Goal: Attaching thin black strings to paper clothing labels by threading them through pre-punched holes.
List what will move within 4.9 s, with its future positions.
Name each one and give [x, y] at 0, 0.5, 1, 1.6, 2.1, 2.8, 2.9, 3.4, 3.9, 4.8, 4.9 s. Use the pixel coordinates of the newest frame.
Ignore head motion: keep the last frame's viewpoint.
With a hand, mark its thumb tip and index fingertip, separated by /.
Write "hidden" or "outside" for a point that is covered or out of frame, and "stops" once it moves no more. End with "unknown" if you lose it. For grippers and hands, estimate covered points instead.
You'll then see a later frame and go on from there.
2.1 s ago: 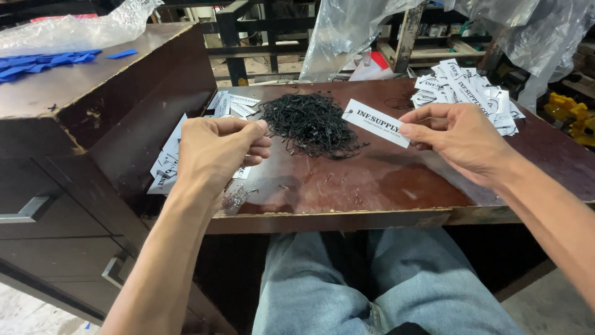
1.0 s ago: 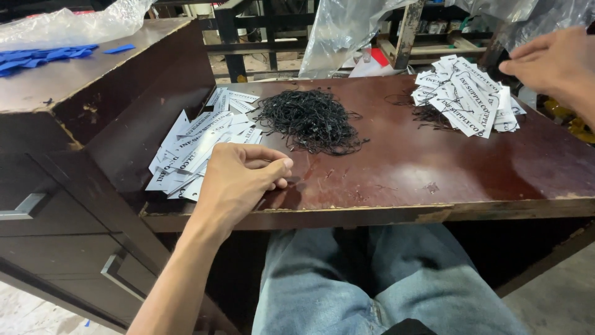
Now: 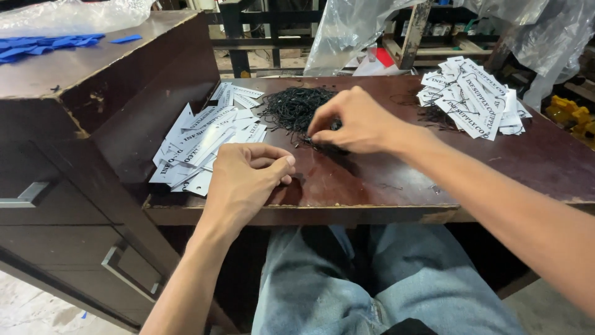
thin black string: hidden hidden [302, 108] [300, 100] [269, 96] [261, 96] [257, 94] [289, 110] [320, 122] [365, 145] [370, 148]
left hand: [294, 164]/[299, 161] [292, 162]/[296, 161] [308, 124]/[303, 115] [301, 97]/[301, 92] [273, 96]/[272, 94] [269, 95]/[269, 94] [265, 93]/[264, 93] [294, 109]/[292, 110] [323, 119]/[325, 127] [228, 138]/[225, 128] [225, 138]/[222, 126]
right hand: [312, 136]/[307, 137] [289, 127]/[284, 131] [304, 103]/[306, 107] [302, 119]/[292, 110] [327, 111]/[327, 112] [331, 108]/[324, 101] [336, 107]/[331, 101] [327, 106]/[318, 100] [320, 122]/[317, 121] [346, 131]/[351, 139] [349, 132]/[354, 140]

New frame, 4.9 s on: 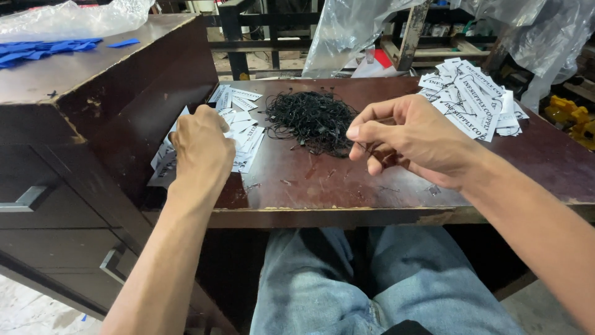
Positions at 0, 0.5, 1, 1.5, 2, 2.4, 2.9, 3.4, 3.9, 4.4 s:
white printed clothing label: hidden hidden hidden hidden hidden [308, 150] [315, 149] [327, 140] stops
thin black string: [366, 151] [397, 181] [389, 168] [357, 161] [338, 158] [337, 150] [341, 155] [342, 161] stops
left hand: [223, 141]/[220, 129] [228, 142]/[217, 129] [222, 139]/[216, 129] [224, 140]/[217, 124] [278, 113]/[262, 103] [343, 129]/[334, 127] [343, 136]/[337, 133] [341, 143]/[337, 132] [345, 150]/[341, 133] [344, 151]/[335, 145]
right hand: [345, 135]/[350, 143] [363, 169]/[372, 177] [365, 141]/[363, 145] [343, 147]/[339, 141] [327, 146]/[324, 136] [329, 134]/[327, 121] [328, 133]/[336, 120] [334, 133]/[337, 122] [335, 138]/[334, 129] [334, 142]/[332, 130]

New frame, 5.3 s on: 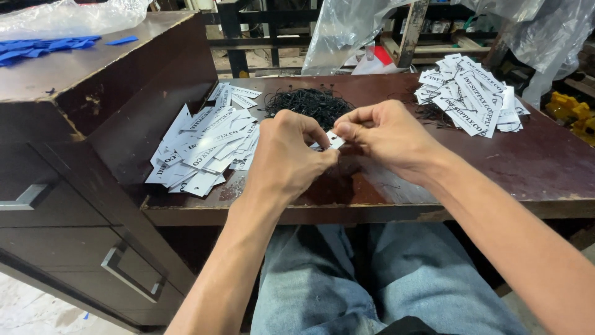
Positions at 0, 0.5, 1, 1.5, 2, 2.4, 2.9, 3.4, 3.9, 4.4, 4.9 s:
white printed clothing label: [325, 142] [309, 135] [301, 135] [289, 154] [292, 157] [324, 143] [349, 127] [470, 81] [490, 76] [467, 90] [467, 90]
thin black string: [338, 142] [355, 115] [378, 114] [386, 117] [418, 136] hidden hidden hidden hidden hidden hidden
left hand: [338, 152]/[331, 146] [320, 146]/[305, 108] [317, 141]/[296, 103] [312, 144]/[292, 116] [315, 140]/[289, 116] [343, 126]/[307, 105] [336, 117]/[310, 106] [303, 142]/[304, 151] [302, 146]/[306, 153] stops
right hand: [334, 126]/[332, 133] [373, 96]/[373, 96] [405, 103]/[399, 97] [418, 111]/[414, 105] [421, 131]/[416, 126] [359, 157]/[353, 160] [364, 156]/[362, 156] [469, 106]/[472, 99] [489, 95]/[496, 95] [487, 97]/[498, 98] [423, 111]/[425, 108]

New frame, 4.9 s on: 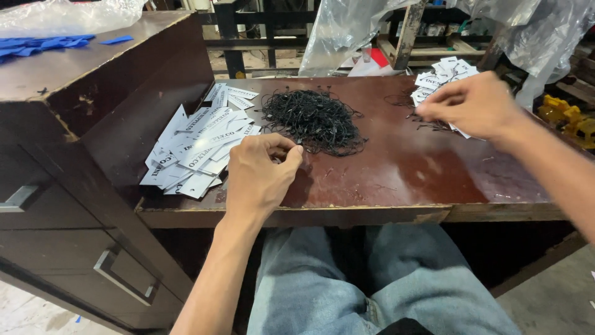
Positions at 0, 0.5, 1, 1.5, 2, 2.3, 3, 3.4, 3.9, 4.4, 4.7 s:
thin black string: hidden hidden hidden hidden [311, 128] [315, 142] [319, 132] [312, 126] [293, 124] [269, 105] [264, 101]
tangled bunch of black strings: [311, 120] [311, 120] [311, 120] [311, 120] [311, 120] [311, 120] [311, 120] [311, 120] [311, 120] [298, 128] [303, 129]
left hand: [298, 148]/[302, 156] [215, 138]/[217, 125] [212, 136]/[217, 124] [219, 131]/[223, 122] [308, 123]/[316, 131] [318, 127]/[311, 130] [310, 109]/[306, 102] [313, 133]/[314, 123] [290, 123]/[287, 119] [264, 104]/[264, 106] [261, 102]/[259, 104]
right hand: [418, 113]/[420, 110] [369, 136]/[367, 129] [335, 141]/[331, 135] [293, 143]/[297, 145] [312, 127]/[308, 131] [316, 141]/[313, 152] [337, 162]/[332, 170] [393, 100]/[381, 101] [327, 126]/[325, 125] [294, 133]/[289, 122] [307, 126]/[305, 119]

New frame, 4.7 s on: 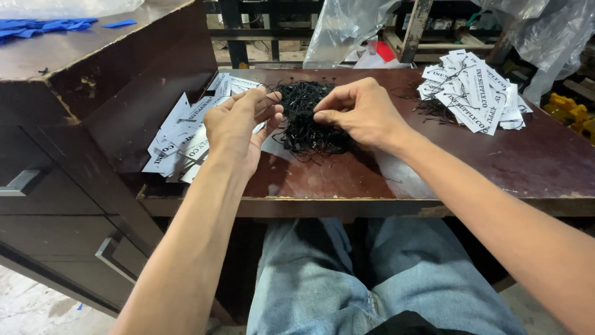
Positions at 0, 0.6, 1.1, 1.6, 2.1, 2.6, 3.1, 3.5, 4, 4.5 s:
thin black string: [270, 91] [272, 75] [280, 83] [274, 79] [270, 80] [255, 80] [251, 86] [280, 104] [291, 98] [338, 121]
tangled bunch of black strings: [311, 118] [322, 113] [329, 115] [326, 117] [327, 115] [322, 115] [325, 112] [318, 107] stops
left hand: [266, 91]/[264, 94] [269, 75]/[268, 77] [277, 83]/[277, 85] [271, 76]/[269, 78] [266, 79]/[265, 80] [251, 79]/[247, 82] [245, 84]/[243, 89] [273, 75]/[277, 77] [281, 88]/[293, 89] [253, 115]/[250, 103]
right hand: [313, 117]/[310, 110] [351, 94]/[350, 89] [366, 101]/[352, 88] [322, 106]/[317, 98] [343, 91]/[340, 89] [326, 103]/[324, 103] [356, 79]/[355, 78] [313, 111]/[306, 94] [298, 101]/[296, 95] [339, 109]/[333, 111]

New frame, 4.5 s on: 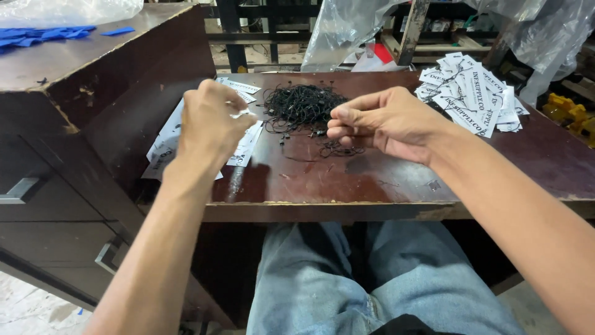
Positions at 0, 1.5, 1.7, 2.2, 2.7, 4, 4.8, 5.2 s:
white printed clothing label: hidden hidden [231, 95] [245, 104] [256, 169] [327, 128] [328, 142] [330, 144]
thin black string: [335, 126] [335, 137] [333, 139] [335, 139] [336, 140] [347, 126] hidden hidden
left hand: [250, 119]/[247, 108] [218, 88]/[214, 98] [222, 100]/[223, 97] [250, 80]/[240, 76] [275, 129]/[271, 131] [335, 101]/[340, 100] [344, 113]/[345, 100] [347, 116]/[346, 106]
right hand: [336, 114]/[330, 115] [336, 129]/[335, 128] [337, 133]/[335, 135] [338, 132]/[337, 133] [342, 133]/[336, 125] [341, 124]/[341, 119] [346, 118]/[344, 111] [349, 117]/[348, 110]

